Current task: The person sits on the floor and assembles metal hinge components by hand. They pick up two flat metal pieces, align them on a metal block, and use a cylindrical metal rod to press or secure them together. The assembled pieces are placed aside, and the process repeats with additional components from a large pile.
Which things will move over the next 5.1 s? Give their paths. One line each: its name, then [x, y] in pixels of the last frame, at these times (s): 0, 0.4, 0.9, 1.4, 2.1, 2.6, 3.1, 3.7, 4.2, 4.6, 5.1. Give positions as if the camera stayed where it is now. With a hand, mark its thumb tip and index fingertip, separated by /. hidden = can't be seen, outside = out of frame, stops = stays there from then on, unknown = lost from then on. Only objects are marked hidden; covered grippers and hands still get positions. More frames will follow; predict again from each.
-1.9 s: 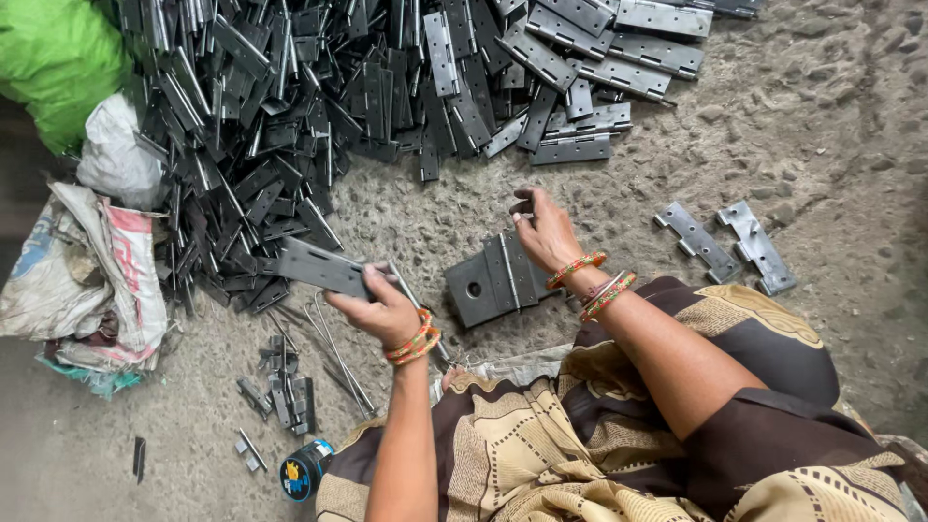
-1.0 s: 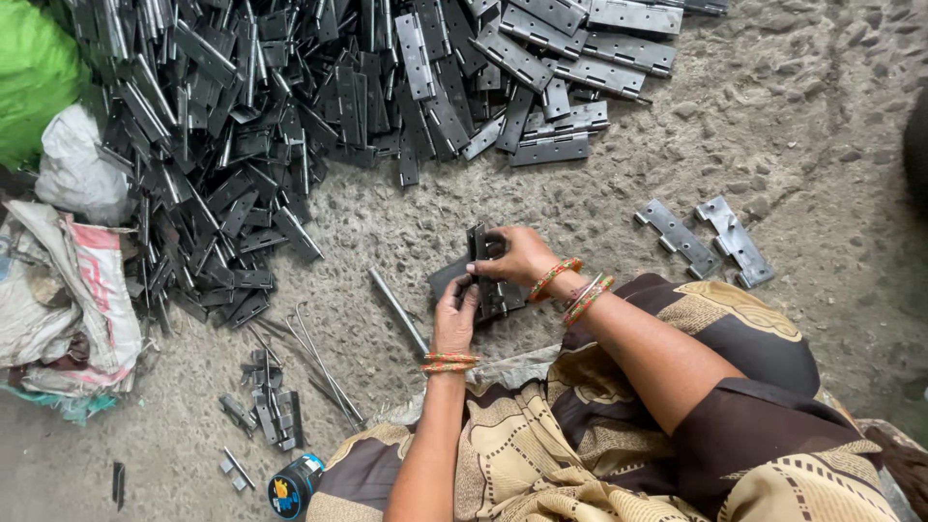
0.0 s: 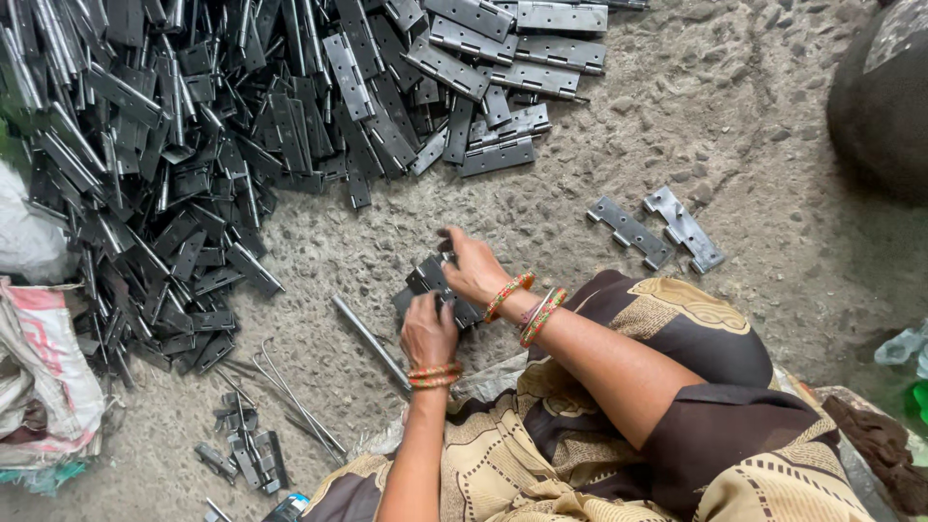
steel butt hinge: [431, 149] [440, 146] [449, 143] [240, 258] [400, 293] [396, 296] [436, 270] [439, 275] [451, 284] [454, 261] [441, 268]
left hand: [450, 302]/[437, 290] [476, 145]/[451, 124] [449, 182]/[436, 168] [284, 284]/[269, 276] [407, 310]/[399, 307] [404, 312]/[383, 309] [449, 294]/[431, 284] [431, 298]/[439, 297] [444, 302]/[443, 295] [464, 255]/[445, 238] [534, 157]/[520, 122]
right hand: [447, 260]/[445, 228] [486, 201]/[479, 162] [477, 214]/[470, 185] [474, 236]/[461, 214] [463, 251]/[456, 229] [467, 251]/[460, 232] [432, 269]/[446, 252] [454, 269]/[448, 263] [458, 284]/[466, 242] [455, 226]/[454, 198] [463, 187]/[458, 159]

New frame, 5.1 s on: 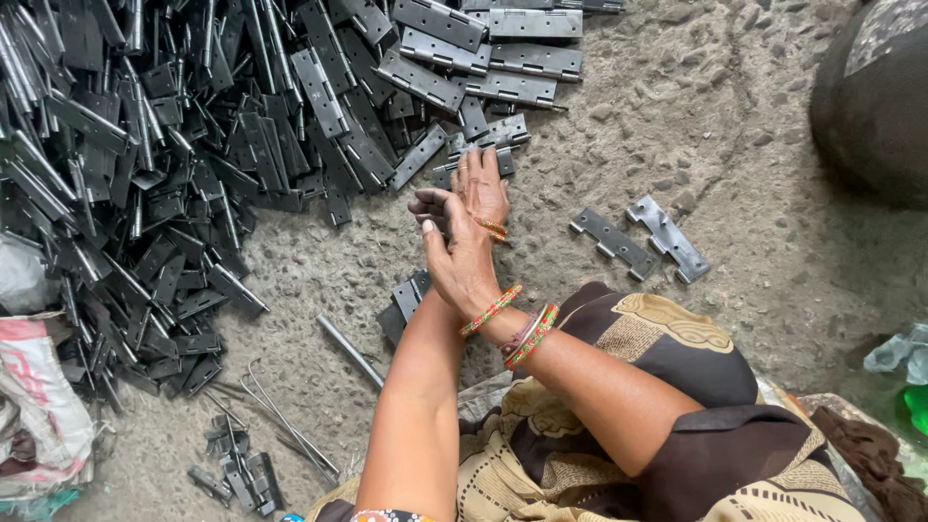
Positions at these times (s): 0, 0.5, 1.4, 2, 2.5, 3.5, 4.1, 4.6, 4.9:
steel butt hinge: [476, 167] [480, 162] [365, 288] [293, 319] [351, 316] [361, 305] [416, 309] [419, 382] [406, 415]
left hand: [505, 180]/[489, 147] [497, 177]/[494, 139] [373, 300]/[357, 303] [305, 315]/[318, 312] [370, 322]/[358, 321] [399, 326]/[388, 323] [438, 344]/[425, 331] [440, 413]/[429, 393] [435, 425]/[414, 406]
right hand: [430, 223]/[423, 194] [435, 216]/[426, 187] [445, 225]/[434, 206] [443, 310]/[429, 285] [442, 325]/[420, 294] [448, 325]/[421, 299] [422, 297]/[426, 290] [444, 350]/[433, 340] [429, 395]/[414, 366]

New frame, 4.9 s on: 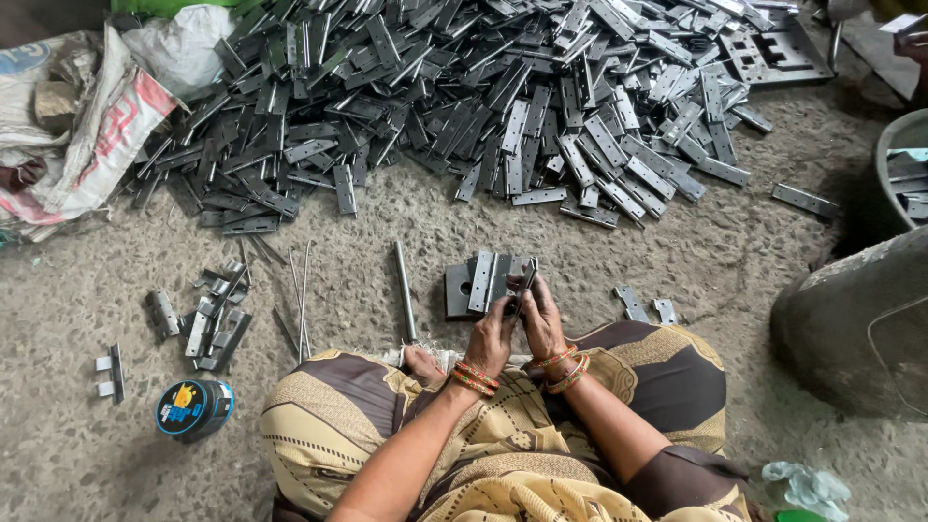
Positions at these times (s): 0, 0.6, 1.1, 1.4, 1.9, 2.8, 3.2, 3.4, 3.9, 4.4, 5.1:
steel butt hinge: [490, 281] [490, 281] [494, 276] [504, 275] [534, 270] [517, 260] stops
steel butt hinge: [526, 281] [564, 264] [577, 265] [586, 276] stops
cylindrical metal rod: [405, 291] [405, 291] [405, 291] [405, 291] [405, 291] [405, 291] [409, 277] [410, 273] [419, 227] [505, 250] [505, 255]
left hand: [510, 317]/[509, 295] [480, 292]/[470, 285] [484, 283]/[465, 276] [495, 281]/[479, 269] [523, 290]/[514, 267] [500, 273]/[501, 249] [412, 290]/[408, 285] [407, 289]/[408, 295] [427, 248]/[429, 263] [493, 273]/[487, 266] [492, 279]/[485, 274]
right hand: [526, 291]/[519, 275] [553, 266]/[573, 265] [554, 268]/[573, 258] [536, 269]/[555, 268] [531, 275]/[548, 275] [507, 273]/[513, 252] stops

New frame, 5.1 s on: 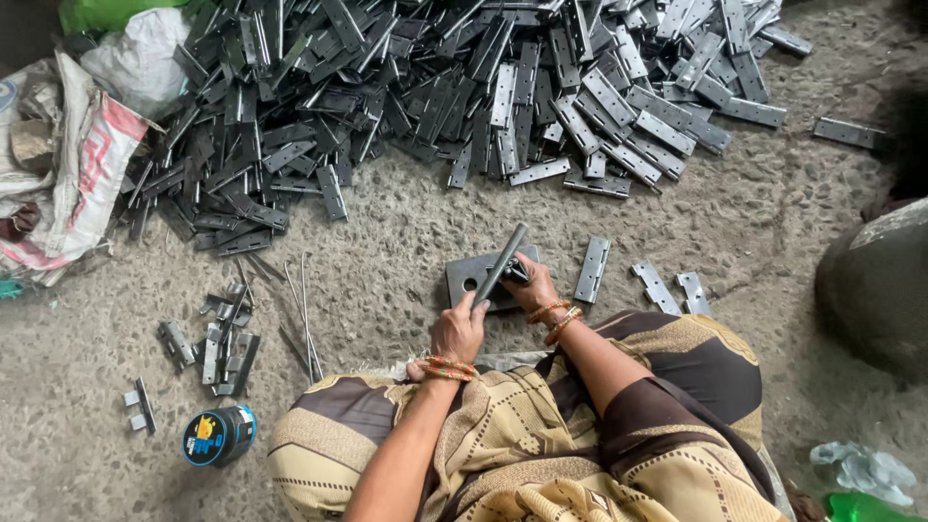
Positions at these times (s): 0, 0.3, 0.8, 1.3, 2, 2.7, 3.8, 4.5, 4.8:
steel butt hinge: [515, 271] [511, 266] [565, 242] outside hidden hidden hidden hidden hidden
steel butt hinge: [592, 270] [592, 270] [592, 270] [592, 270] [592, 270] [598, 252] [558, 260] [555, 251] [565, 255]
cylindrical metal rod: [499, 265] [459, 251] [421, 286] [424, 289] [419, 286] [425, 285] [430, 284] [487, 214] [638, 183]
left hand: [486, 296]/[478, 290] [453, 286]/[452, 289] [428, 295]/[438, 306] [434, 301]/[442, 316] [431, 296]/[435, 308] [448, 297]/[448, 309] [454, 298]/[452, 311] [485, 252]/[482, 259] [584, 220]/[582, 200]
right hand: [502, 278]/[504, 260] [502, 275]/[509, 258] [573, 232]/[573, 236] outside [625, 220]/[646, 215] [585, 268]/[619, 258] [550, 275]/[571, 251] [555, 265]/[564, 254] [557, 262]/[566, 251]

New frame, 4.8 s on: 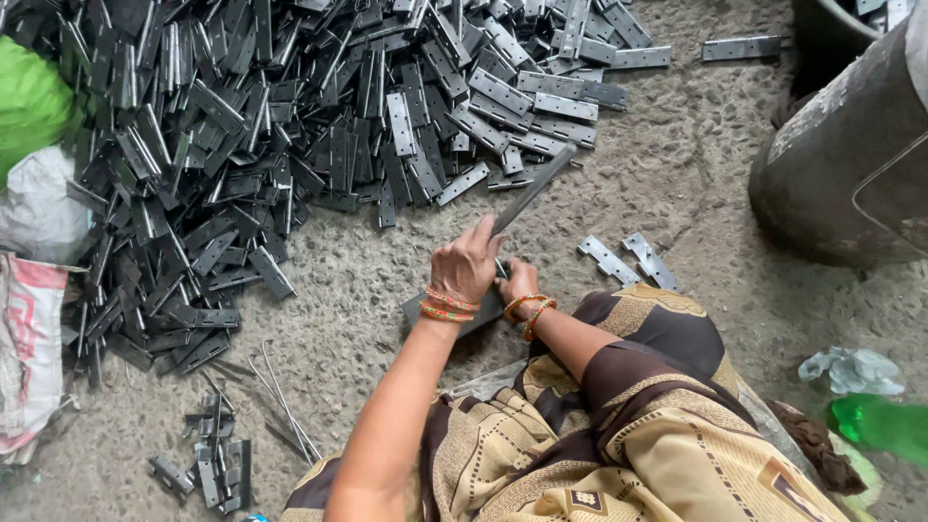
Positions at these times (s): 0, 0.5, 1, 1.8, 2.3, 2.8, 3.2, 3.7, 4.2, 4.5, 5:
steel butt hinge: [500, 270] [492, 268] [470, 268] [432, 311] [445, 304] [445, 300] [455, 300] [478, 291] [478, 296] [479, 305] [473, 313]
cylindrical metal rod: [528, 194] [512, 186] [437, 260] [315, 325] [424, 313] [429, 309] [424, 311] [445, 328] [444, 328] [441, 322] [422, 340]
left hand: [491, 245]/[482, 226] [482, 238]/[473, 222] [431, 293]/[422, 299] [349, 359]/[352, 347] [429, 333]/[427, 348] [437, 341]/[431, 352] [427, 339]/[422, 348] [433, 351]/[428, 361] [434, 363]/[427, 372] [434, 364]/[427, 373] [423, 370]/[420, 377]
right hand: [495, 279]/[501, 264] [490, 281]/[493, 267] [474, 282]/[480, 268] [442, 313]/[441, 300] [461, 301]/[458, 288] [470, 247]/[472, 242] [469, 299]/[485, 276] [496, 292]/[516, 282] [499, 299]/[519, 293] [499, 301]/[514, 294] [474, 321]/[489, 313]

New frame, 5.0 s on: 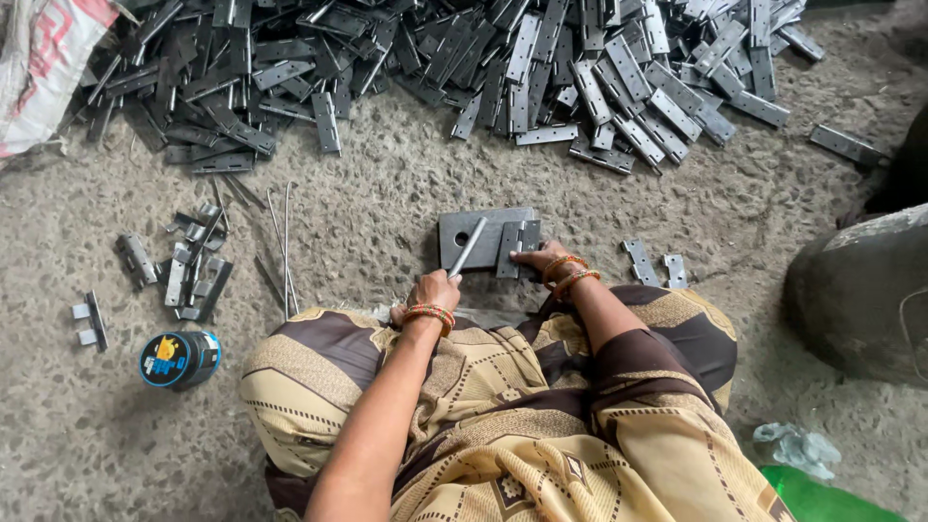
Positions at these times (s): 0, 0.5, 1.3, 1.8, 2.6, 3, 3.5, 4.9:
steel butt hinge: [519, 248] [521, 219] [510, 209] [508, 204] [503, 210] [499, 202] [500, 213] [490, 273]
cylindrical metal rod: [467, 248] [468, 245] [127, 239] [511, 132] [502, 142] [262, 222] [447, 53] [391, 250]
left hand: [456, 274]/[447, 280] [457, 273]/[450, 280] [247, 265]/[279, 168] [480, 182]/[474, 196] [472, 196]/[471, 204] [443, 212]/[437, 216] [441, 165]/[439, 171] [480, 295]/[479, 276]
right hand: [515, 255]/[527, 257] [519, 226]/[524, 217] [512, 214]/[507, 199] [513, 215]/[506, 196] [506, 219]/[503, 203] [501, 215]/[498, 200] [505, 221]/[502, 207] [495, 278]/[495, 275]

